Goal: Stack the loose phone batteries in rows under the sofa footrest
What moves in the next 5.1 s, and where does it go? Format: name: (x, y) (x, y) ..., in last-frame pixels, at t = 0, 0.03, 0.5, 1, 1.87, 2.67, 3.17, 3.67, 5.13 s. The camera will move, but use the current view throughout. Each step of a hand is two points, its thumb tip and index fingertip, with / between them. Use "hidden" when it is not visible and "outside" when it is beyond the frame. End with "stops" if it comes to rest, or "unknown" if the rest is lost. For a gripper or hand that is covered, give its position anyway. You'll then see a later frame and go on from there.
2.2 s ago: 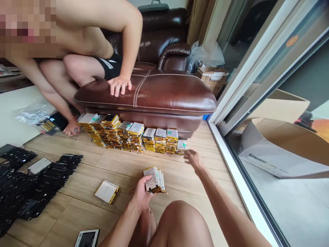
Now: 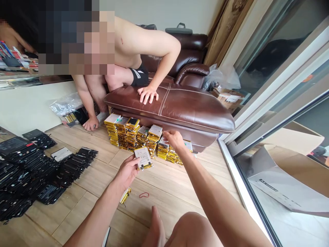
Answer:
stack of white yellow-edged batteries: (143, 158) (144, 158) (156, 156) (171, 137) (165, 138) stops
small battery stack with green sticker: (188, 147) (188, 147) (188, 147) (188, 147) (188, 147) (206, 177) (196, 161) (192, 138) (186, 140)
left hand: (142, 159)/(142, 152) (142, 158)/(143, 152) (160, 157)/(157, 154) (162, 153)/(160, 150) (165, 144)/(165, 146) (184, 164)/(184, 168) (189, 154)/(187, 153) (183, 136)/(182, 134) (177, 145)/(184, 136)

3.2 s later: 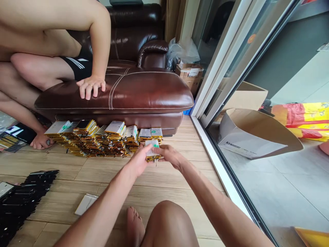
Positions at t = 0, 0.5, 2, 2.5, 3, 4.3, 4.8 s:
small battery stack with green sticker: (153, 150) (148, 126) (147, 129) (145, 127) (151, 133) (141, 129) (141, 129)
stack of wide silver yellow-edged batteries: (86, 204) (86, 204) (86, 204) (86, 204) (86, 204) (79, 210) (94, 203)
left hand: (152, 143)/(152, 142) (143, 125)/(143, 124) (142, 137)/(148, 125) (138, 137)/(151, 128) (141, 139)/(149, 135) outside outside
right hand: (152, 147)/(151, 149) (149, 126)/(149, 130) unknown

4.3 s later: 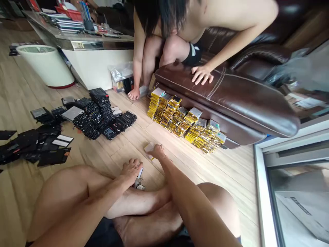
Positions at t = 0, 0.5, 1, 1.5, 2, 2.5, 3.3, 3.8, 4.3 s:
stack of wide silver yellow-edged batteries: (150, 148) (163, 150) (180, 142) (204, 127) (213, 127) (198, 129) (197, 121) (210, 123) (213, 125)
gray battery with green sticker: hidden hidden hidden hidden hidden (186, 131) (201, 111) stops
left hand: (132, 184)/(142, 169) (134, 185)/(139, 170) (168, 138)/(163, 138) (170, 124)/(177, 126) (182, 129)/(179, 126) (174, 128)/(175, 125) (174, 117)/(178, 118) (184, 122)/(181, 121) (186, 123)/(182, 120)
right hand: (146, 155)/(153, 149) (163, 159)/(162, 155) (162, 154)/(162, 147) (178, 138)/(177, 132) (177, 140)/(177, 132) (187, 134)/(186, 134) (200, 114)/(203, 116) (180, 134)/(176, 132) (185, 135)/(183, 137)

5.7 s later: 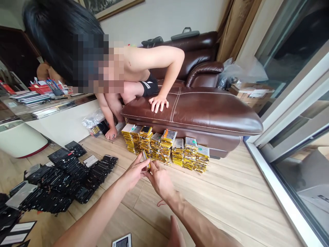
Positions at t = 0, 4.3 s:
left hand: (152, 160)/(149, 153) (163, 131)/(161, 128)
right hand: (146, 172)/(145, 162) (178, 134)/(177, 131)

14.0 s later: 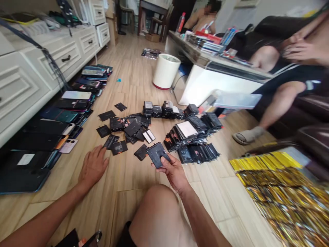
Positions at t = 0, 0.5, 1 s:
flat black battery: (158, 155) (232, 203) (248, 215)
left hand: (107, 158)/(106, 149) (121, 149)/(120, 139) (136, 155)/(135, 147)
right hand: (161, 158)/(157, 156) (218, 203)/(213, 189) (239, 211)/(227, 199)

